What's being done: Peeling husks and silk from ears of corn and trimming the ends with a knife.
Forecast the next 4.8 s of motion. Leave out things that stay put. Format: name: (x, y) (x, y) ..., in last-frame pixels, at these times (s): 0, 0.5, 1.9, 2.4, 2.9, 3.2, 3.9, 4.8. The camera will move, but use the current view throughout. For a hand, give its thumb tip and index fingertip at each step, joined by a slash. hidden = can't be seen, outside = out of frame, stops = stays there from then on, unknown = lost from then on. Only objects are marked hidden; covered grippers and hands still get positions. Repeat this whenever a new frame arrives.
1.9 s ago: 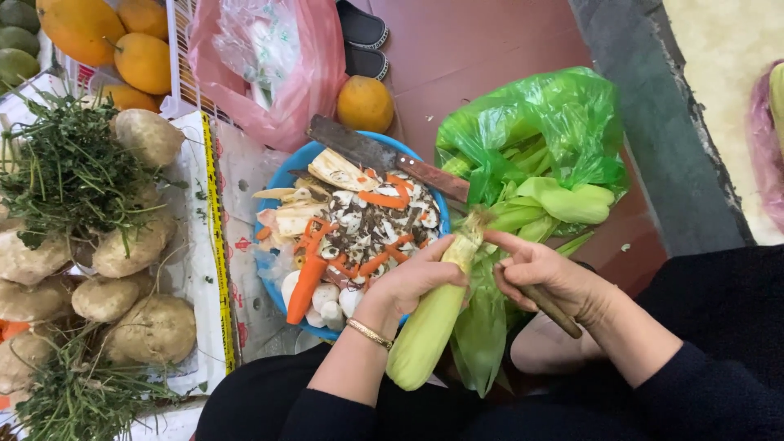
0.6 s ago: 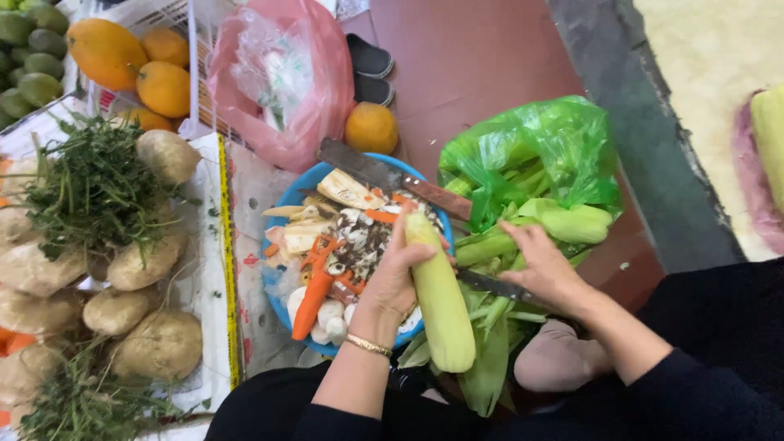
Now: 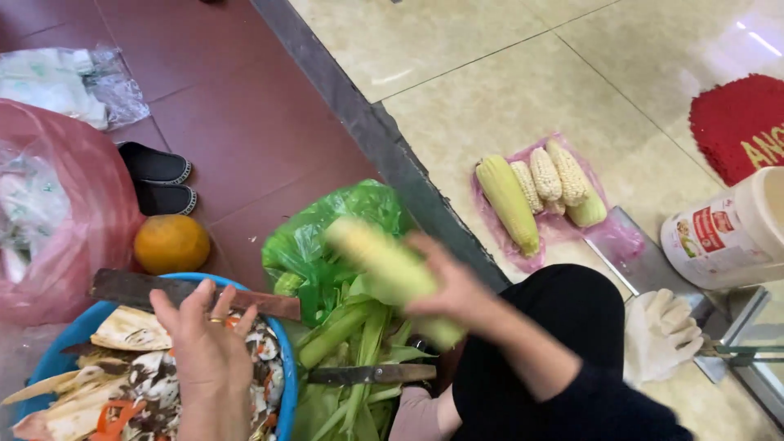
pale husked ear of corn: (394, 279) (513, 185) hidden (510, 190) stops
large green ear of corn: hidden hidden hidden (288, 348) (154, 434) (138, 418) (151, 422) (254, 333)
short white bare corn cob: hidden hidden hidden hidden hidden hidden (234, 294) (539, 157)
left hand: (211, 293)/(160, 289) (240, 308)/(223, 289) (291, 323)/(262, 298) (264, 327)/(282, 317) (133, 414)/(125, 379) (108, 398)/(107, 380) (114, 383)/(103, 355) (237, 310)/(253, 292)
right hand: (411, 312)/(409, 236) (505, 208)/(530, 162) (329, 251)/(326, 249) (324, 382)/(292, 366) (282, 267)/(281, 268) (281, 290)/(271, 285) (300, 278)/(309, 266) (545, 173)/(535, 162)

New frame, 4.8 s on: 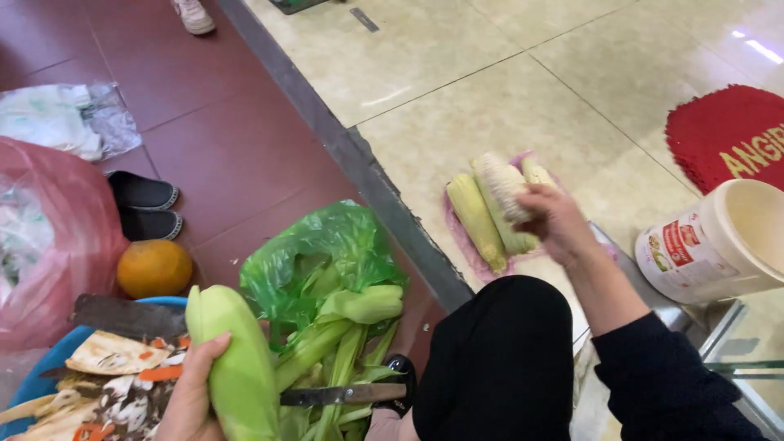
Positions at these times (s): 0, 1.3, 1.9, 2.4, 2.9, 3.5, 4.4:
small dark-bladed knife: (343, 394) (343, 394) (343, 394) (343, 394) (343, 394) (307, 406) hidden
large green ear of corn: (238, 365) (140, 419) outside outside outside outside outside
short white bare corn cob: (503, 187) (412, 225) hidden hidden hidden hidden hidden
left hand: (220, 342)/(238, 323) (123, 378)/(86, 350) (45, 434)/(16, 406) outside/(17, 433) outside/(17, 413) outside/(14, 416) outside/(217, 371)
right hand: (519, 200)/(510, 189) (333, 301)/(317, 282) (340, 292)/(333, 283) (267, 285)/(282, 281) (272, 278)/(291, 284) (330, 420)/(297, 385) (306, 409)/(266, 345)

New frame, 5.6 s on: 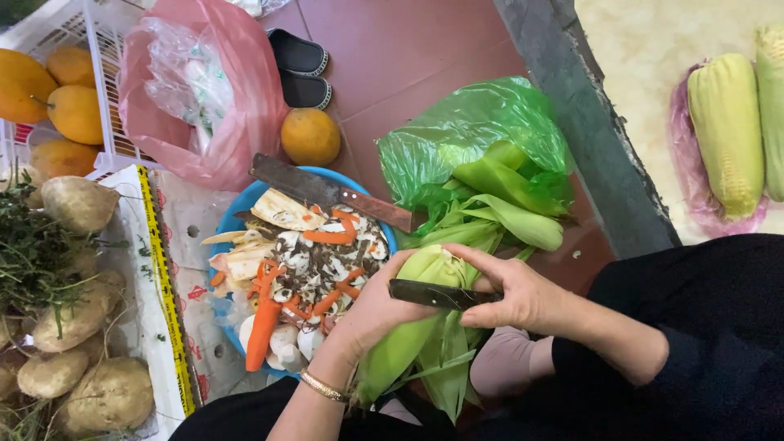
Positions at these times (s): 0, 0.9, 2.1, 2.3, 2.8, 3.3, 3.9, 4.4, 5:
small dark-bladed knife: (451, 296) (455, 296) (435, 277) (437, 274) (449, 275) (454, 268) (499, 280) (492, 269) (504, 224)
large green ear of corn: (404, 321) (401, 321) (408, 318) (409, 318) (413, 316) (413, 313) (439, 289) (426, 280) (272, 311)
left hand: (440, 312)/(430, 256) (437, 313)/(431, 256) (440, 313)/(426, 266) (443, 312)/(426, 270) (453, 315)/(427, 269) (451, 313)/(424, 250) (455, 319)/(429, 243) (454, 310)/(406, 253) (205, 359)/(195, 278)
right hand: (463, 325)/(441, 246) (470, 323)/(444, 248) (466, 304)/(437, 247) (462, 298)/(442, 251) (448, 284)/(444, 261) (452, 274)/(454, 257) (518, 271)/(476, 250) (507, 238)/(483, 268) (485, 219)/(523, 200)

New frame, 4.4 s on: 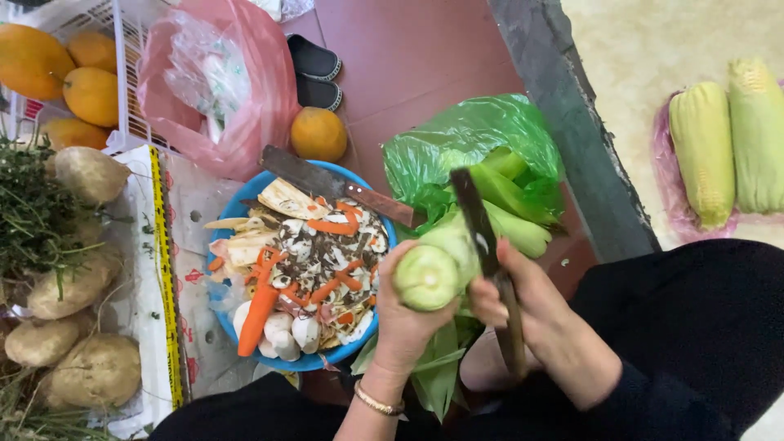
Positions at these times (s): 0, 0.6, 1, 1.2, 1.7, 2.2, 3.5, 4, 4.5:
small dark-bladed knife: (492, 267) (494, 241) (458, 314) stops
large green ear of corn: (431, 274) (281, 296) (401, 277) (410, 281) (411, 284) (404, 281) (413, 267) (412, 273) (402, 275)
left hand: (455, 306)/(415, 247) (213, 336)/(207, 260) (339, 253)/(370, 226) (351, 245)/(386, 229) (360, 242)/(393, 233) (353, 238)/(377, 231) (393, 238)/(353, 220) (407, 251)/(351, 214) (401, 251)/(346, 213)
right hand: (507, 240)/(483, 267) (480, 233)/(515, 219) (394, 274)/(392, 222) (412, 271)/(403, 230) (421, 265)/(404, 239) (417, 267)/(402, 230) (429, 243)/(426, 231) (427, 232)/(429, 225) (423, 232)/(405, 200)

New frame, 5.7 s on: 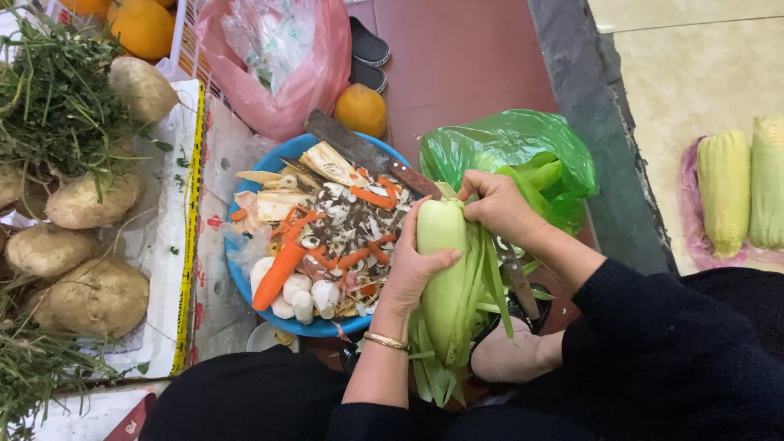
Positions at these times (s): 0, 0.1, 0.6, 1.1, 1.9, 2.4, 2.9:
large green ear of corn: (446, 276) (447, 278) (424, 254) (431, 252) (451, 256) (459, 258) (434, 258)
bunch of corn husk leaves: hidden hidden (460, 244) (463, 232) (507, 118) (483, 130) (486, 164)
left hand: (468, 256)/(430, 195) (469, 257)/(431, 196) (433, 220)/(377, 187) (395, 210)/(386, 200) (466, 288)/(429, 216) (460, 303)/(435, 230) (429, 306)/(417, 240)
right hand: (474, 218)/(458, 202) (473, 217)/(458, 200) (462, 277)/(455, 203) (476, 270)/(456, 260) (536, 141)/(531, 142) (512, 138)/(518, 141) (484, 234)/(447, 187)

